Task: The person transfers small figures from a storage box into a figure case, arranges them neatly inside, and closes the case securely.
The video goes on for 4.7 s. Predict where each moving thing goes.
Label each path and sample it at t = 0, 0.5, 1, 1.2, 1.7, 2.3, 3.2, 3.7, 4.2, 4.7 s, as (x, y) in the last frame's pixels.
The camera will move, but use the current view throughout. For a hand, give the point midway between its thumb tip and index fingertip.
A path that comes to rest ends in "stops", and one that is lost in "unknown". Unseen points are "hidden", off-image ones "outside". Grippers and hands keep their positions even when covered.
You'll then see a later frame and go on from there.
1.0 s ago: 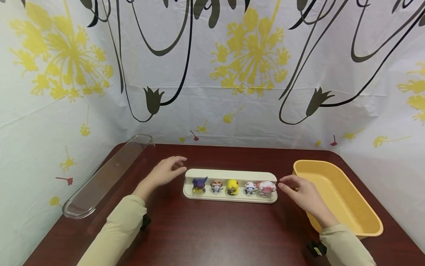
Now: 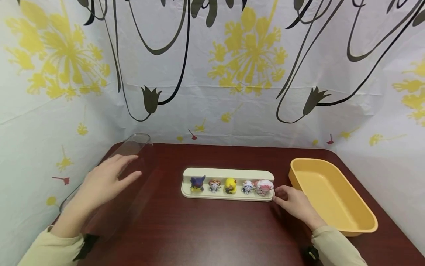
clear plastic figure case cover: (114, 181) (114, 181) (114, 181) (114, 181) (116, 182) (117, 181) (126, 170) (137, 154) (163, 144) (190, 140)
left hand: (144, 165) (122, 170) (120, 172) (120, 172) (118, 182) (118, 182) (121, 165) (127, 146) (153, 134) (184, 128)

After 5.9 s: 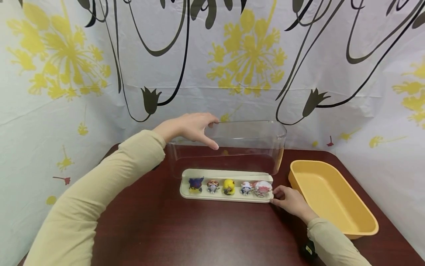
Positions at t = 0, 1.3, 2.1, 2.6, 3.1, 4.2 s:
clear plastic figure case cover: (226, 148) (234, 159) (234, 163) (233, 165) (233, 167) (231, 171)
left hand: (223, 134) (231, 146) (231, 150) (231, 151) (232, 154) (229, 164)

